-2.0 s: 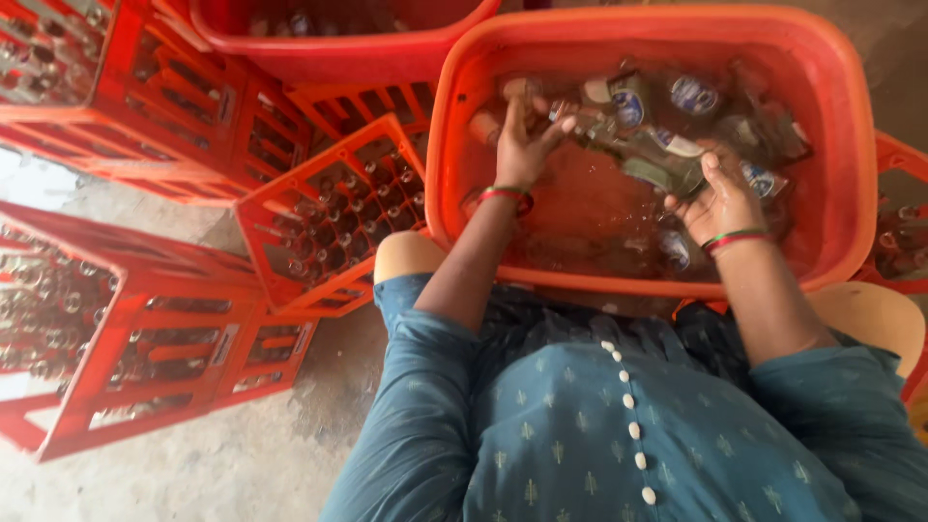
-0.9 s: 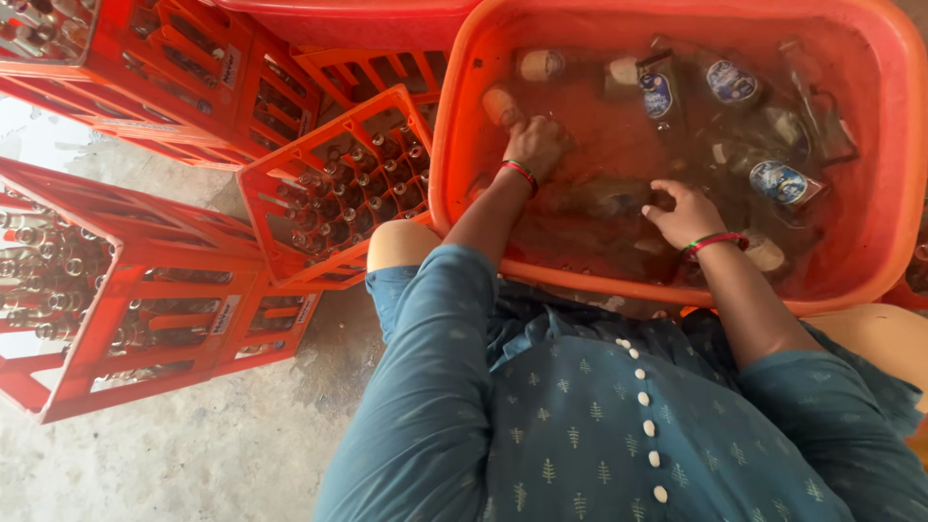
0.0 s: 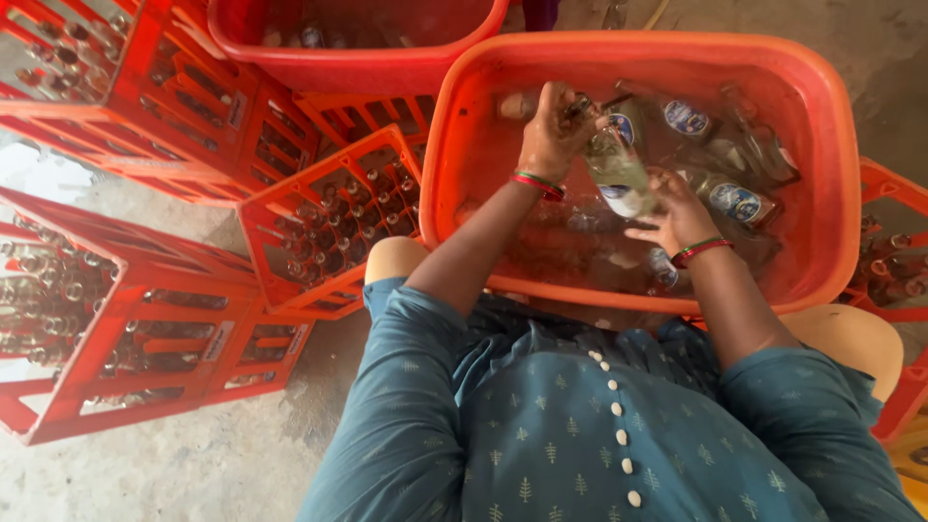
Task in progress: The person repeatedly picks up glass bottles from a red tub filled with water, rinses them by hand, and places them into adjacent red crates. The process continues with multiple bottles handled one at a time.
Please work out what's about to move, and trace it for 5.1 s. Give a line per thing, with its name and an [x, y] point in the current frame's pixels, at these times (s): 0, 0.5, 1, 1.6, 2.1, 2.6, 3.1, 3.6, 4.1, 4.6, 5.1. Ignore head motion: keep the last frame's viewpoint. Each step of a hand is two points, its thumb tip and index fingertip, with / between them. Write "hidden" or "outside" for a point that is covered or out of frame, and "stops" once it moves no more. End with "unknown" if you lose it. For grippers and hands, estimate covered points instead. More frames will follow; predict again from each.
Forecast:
clear glass bottle with blue label: [615, 167] [658, 187] [662, 184] [676, 169] [679, 161] [669, 174] [674, 192] [665, 187] [651, 177] [636, 183] [614, 202]
left hand: [599, 124]/[569, 97] [593, 154]/[596, 143] [597, 149]/[604, 136] [586, 143]/[590, 133] [603, 138]/[605, 128] [605, 129]/[599, 133] [618, 143]/[613, 136] [610, 144]/[610, 129] [606, 138]/[610, 123] [591, 114]/[588, 125] [557, 152]/[564, 161]
right hand: [652, 185]/[647, 174] [737, 166]/[713, 182] [739, 163]/[708, 189] [726, 156]/[707, 165] [734, 152]/[702, 162] [728, 160]/[716, 163] [741, 172]/[709, 177] [734, 171]/[709, 172] [696, 177]/[659, 189] [689, 180]/[645, 188] [673, 192]/[631, 212]

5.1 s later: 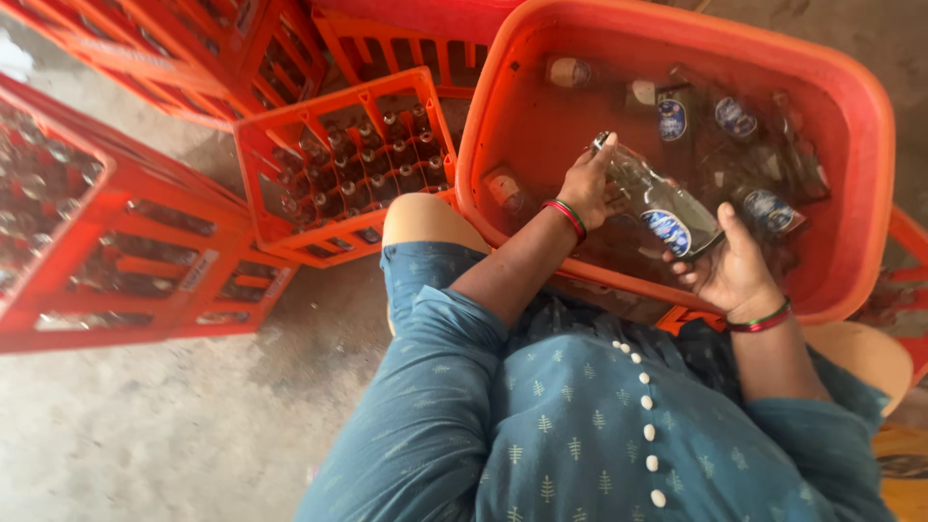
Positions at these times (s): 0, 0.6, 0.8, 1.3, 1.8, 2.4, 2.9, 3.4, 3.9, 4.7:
clear glass bottle with blue label: [661, 203] [658, 214] [665, 210] [664, 219] [681, 210] [691, 204] [699, 201] [700, 202] [705, 202] [713, 201]
left hand: [613, 138]/[613, 149] [622, 154]/[619, 155] [628, 154]/[624, 154] [629, 163]/[619, 162] [618, 138]/[636, 152] [621, 136]/[636, 156] [624, 139]/[638, 158] [628, 140]/[637, 158] stops
right hand: [729, 205]/[675, 217] [717, 216]/[676, 229] [725, 214]/[686, 227] [724, 220]/[685, 236] [745, 213]/[698, 219] [771, 204]/[712, 213] [785, 202]/[723, 208] [785, 203]/[726, 209] [788, 204]/[732, 210] [799, 203]/[744, 207]

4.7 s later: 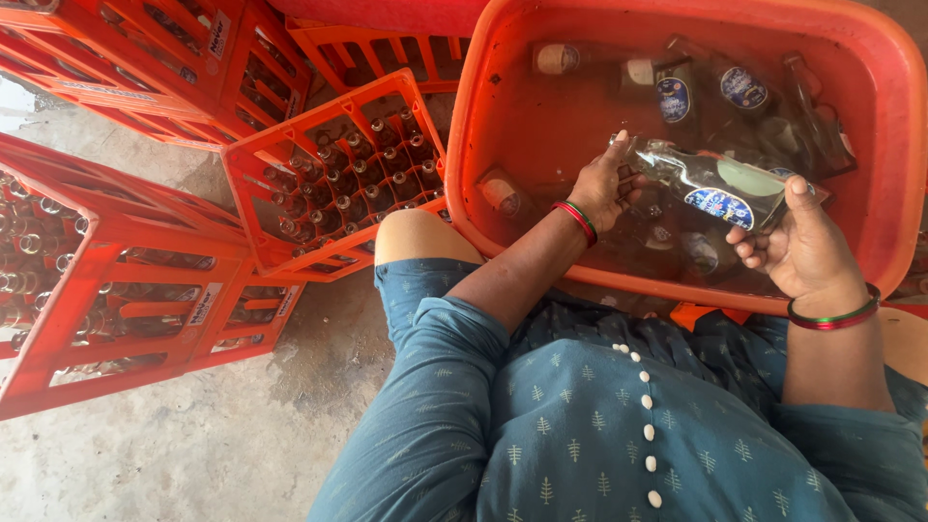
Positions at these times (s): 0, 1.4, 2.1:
clear glass bottle with blue label: [713, 184] [757, 168] [762, 169]
left hand: [622, 134]/[633, 150] [639, 135]/[659, 161] [641, 137]/[658, 163]
right hand: [805, 179]/[747, 187] [816, 185]/[828, 173] [794, 199]/[816, 178]

